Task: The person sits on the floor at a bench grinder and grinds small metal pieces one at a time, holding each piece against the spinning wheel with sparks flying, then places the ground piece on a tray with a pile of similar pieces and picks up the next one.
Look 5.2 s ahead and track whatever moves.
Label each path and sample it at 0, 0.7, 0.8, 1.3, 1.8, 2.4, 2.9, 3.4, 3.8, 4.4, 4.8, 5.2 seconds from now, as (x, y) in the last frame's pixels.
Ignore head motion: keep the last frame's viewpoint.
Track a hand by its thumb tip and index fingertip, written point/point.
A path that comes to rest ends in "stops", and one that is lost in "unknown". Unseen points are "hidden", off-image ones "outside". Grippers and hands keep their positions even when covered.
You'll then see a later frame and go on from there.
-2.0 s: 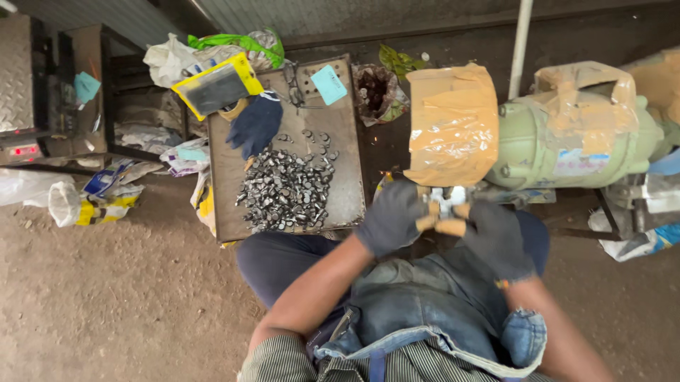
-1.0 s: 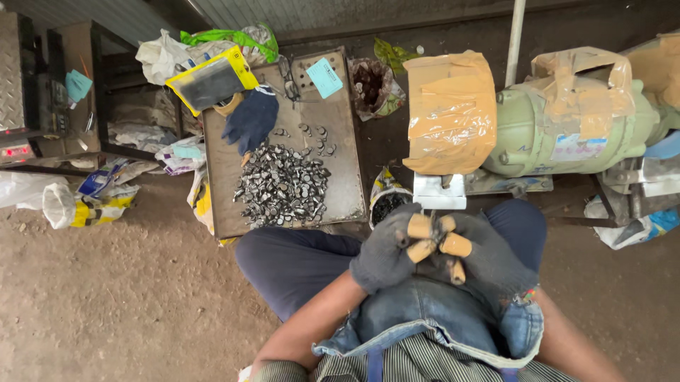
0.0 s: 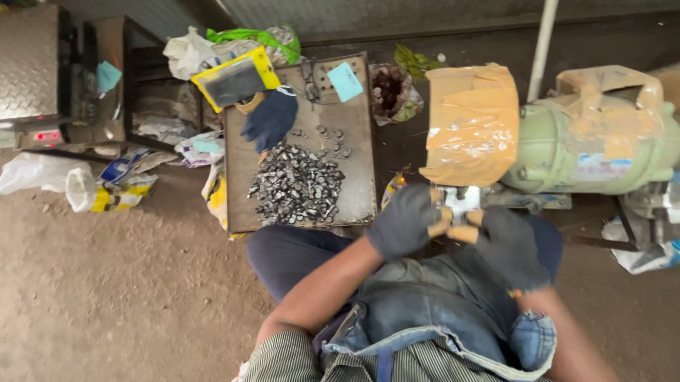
small metal piece: hidden hidden hidden (455, 212) (462, 197) (460, 206) (460, 273) hidden hidden hidden hidden hidden
tan tape finger cap: (262, 157) (262, 157) (262, 157) (262, 157) (262, 157) (262, 157) (262, 157) (262, 157) (262, 158) (277, 142) (333, 75) (333, 75)
left hand: (444, 227)/(443, 211) (358, 193)/(368, 179) (374, 207)/(382, 191) (443, 215)/(441, 198) (448, 200)/(453, 189) (442, 221)/(447, 207) (425, 285)/(441, 267) (369, 242)/(361, 221) (281, 156)/(252, 155) (282, 131)/(272, 129) (319, 142)/(309, 125) (340, 156)/(332, 144)
right hand: (454, 234)/(466, 218) (443, 252)/(449, 240) (441, 250)/(445, 236) (466, 217)/(473, 203) (456, 211)/(465, 195) (454, 221)/(469, 203) (458, 284)/(467, 257) (468, 266)/(485, 242) (494, 263)/(516, 249) (494, 254)/(517, 243) stops

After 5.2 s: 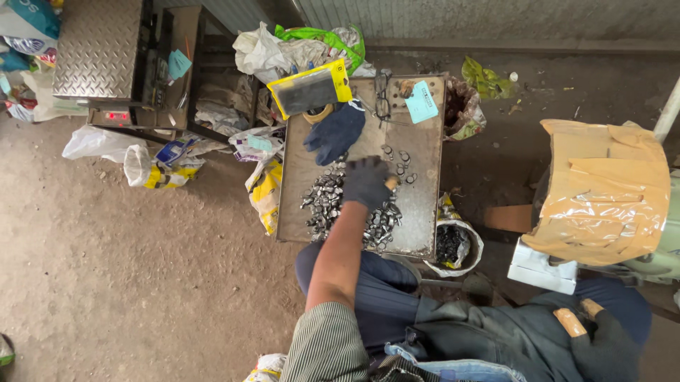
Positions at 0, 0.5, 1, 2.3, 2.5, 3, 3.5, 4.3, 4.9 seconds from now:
small metal piece: hidden hidden hidden hidden hidden (476, 285) (509, 322) (541, 253) (532, 245)
pile of small metal pieces: (353, 210) (371, 212) stops
left hand: (400, 176)/(393, 161) (368, 164)/(337, 151) (407, 203)/(399, 182) (436, 194)/(431, 180) (426, 195)/(420, 186) (467, 277)/(473, 261) (510, 308)/(518, 291) (519, 251)/(513, 228) (519, 248)/(511, 237)
right hand: (558, 308)/(587, 301) (560, 309)/(588, 303) (557, 307)/(582, 300) (556, 308)/(576, 296) (556, 308)/(576, 293) (479, 320)/(490, 270) (502, 351)/(503, 312) (536, 273)/(554, 256) (542, 251)/(547, 238)

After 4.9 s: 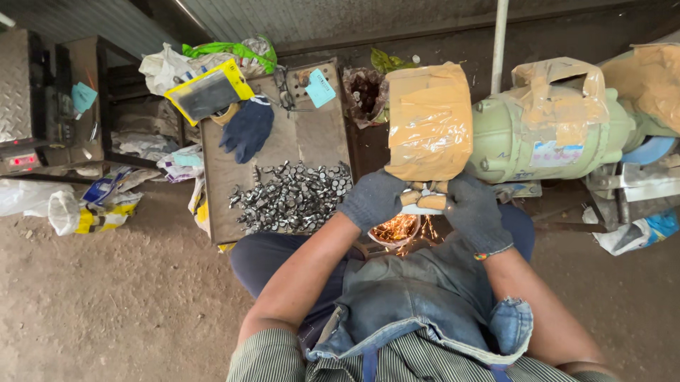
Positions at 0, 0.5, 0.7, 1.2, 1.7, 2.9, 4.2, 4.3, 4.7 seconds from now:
small metal piece: (426, 190) (395, 240) (396, 237) (406, 212) (433, 191) (400, 239) (427, 193) (426, 193) hidden
left hand: (417, 195)/(411, 188) (381, 230)/(393, 223) (385, 233)/(389, 215) (405, 219)/(397, 199) (423, 196)/(421, 175) (388, 231)/(383, 222) (417, 197)/(416, 189) (418, 198)/(419, 188) (387, 236)/(390, 222)
right hand: (434, 192)/(436, 181) (410, 250)/(416, 228) (407, 258)/(399, 232) (429, 222)/(443, 194) (428, 206)/(438, 190) (393, 259)/(400, 223) (434, 196)/(442, 187) (428, 204)/(439, 189) (423, 254)/(421, 245)

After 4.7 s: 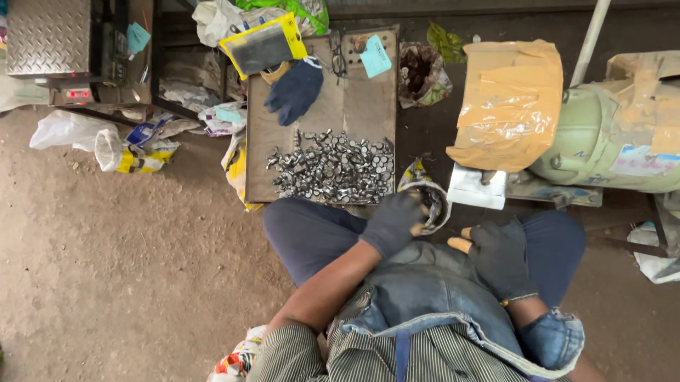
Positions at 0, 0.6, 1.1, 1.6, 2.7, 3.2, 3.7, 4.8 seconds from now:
left hand: (424, 222)/(429, 209) (408, 191)/(407, 181) (474, 189)/(471, 169) (462, 186)/(461, 176) (451, 238)/(462, 218) (472, 182)/(464, 166) (468, 185)/(465, 173) (410, 188)/(414, 178)
right hand: (460, 247)/(459, 237) (446, 243)/(454, 221) (484, 201)/(496, 187) (480, 194)/(487, 177) (457, 216)/(444, 214) (480, 198)/(496, 185) (477, 195)/(490, 179) (448, 234)/(464, 210)

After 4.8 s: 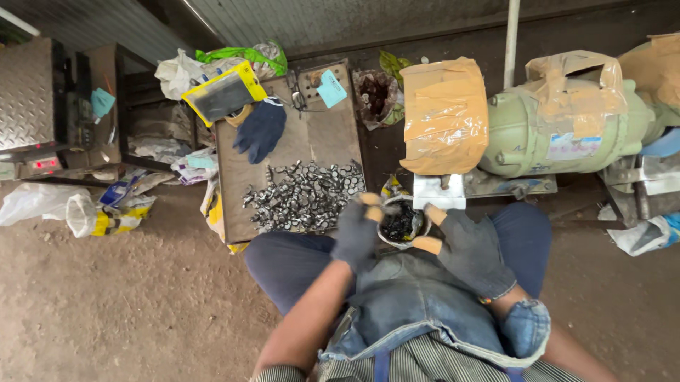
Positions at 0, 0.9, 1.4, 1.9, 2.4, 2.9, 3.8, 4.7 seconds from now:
small metal piece: hidden hidden hidden (425, 226) (446, 189) (442, 192) hidden hidden
left hand: (379, 205)/(381, 195) (430, 195)/(430, 185) (350, 187)/(347, 163) (414, 222)/(418, 204) (436, 192)/(432, 179) (432, 206)/(427, 195) (380, 222)/(388, 203) (429, 196)/(429, 185)
right hand: (420, 242)/(430, 217) (440, 200)/(448, 185) (427, 251)/(429, 237) (433, 235)/(421, 226) (440, 202)/(451, 188) (439, 209)/(449, 192) (416, 233)/(412, 217) (442, 203)/(450, 188)

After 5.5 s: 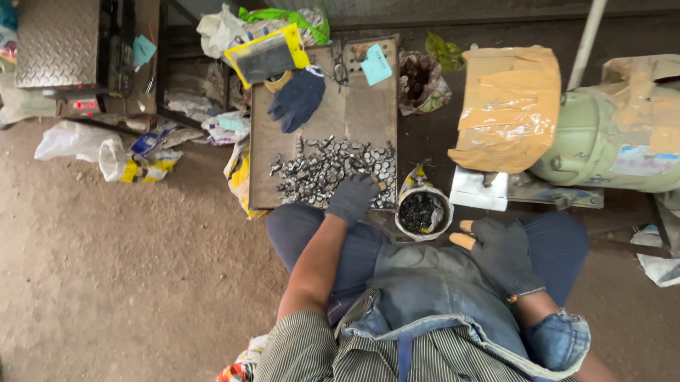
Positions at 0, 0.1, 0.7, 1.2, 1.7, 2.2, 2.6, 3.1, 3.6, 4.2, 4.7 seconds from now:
small metal piece: hidden hidden hidden hidden hidden hidden hidden hidden hidden (379, 188) (483, 192)
left hand: (377, 190)/(386, 181) (376, 188)/(384, 180) (467, 211)/(471, 190) (478, 190)/(478, 178) (468, 213)/(466, 202) (383, 197)/(391, 181) (384, 195)/(392, 182) (387, 198)/(395, 182) (383, 198)/(389, 185) (384, 192)/(384, 177) (472, 198)/(467, 176)
right hand: (454, 241)/(463, 229) (451, 239)/(461, 228) (481, 215)/(495, 193) (481, 201)/(491, 183) (478, 219)/(494, 203) (457, 242)/(465, 231) (455, 234)/(462, 222) (451, 236)/(456, 227) (444, 235)/(446, 227) (439, 240)/(448, 218) (484, 208)/(497, 194)

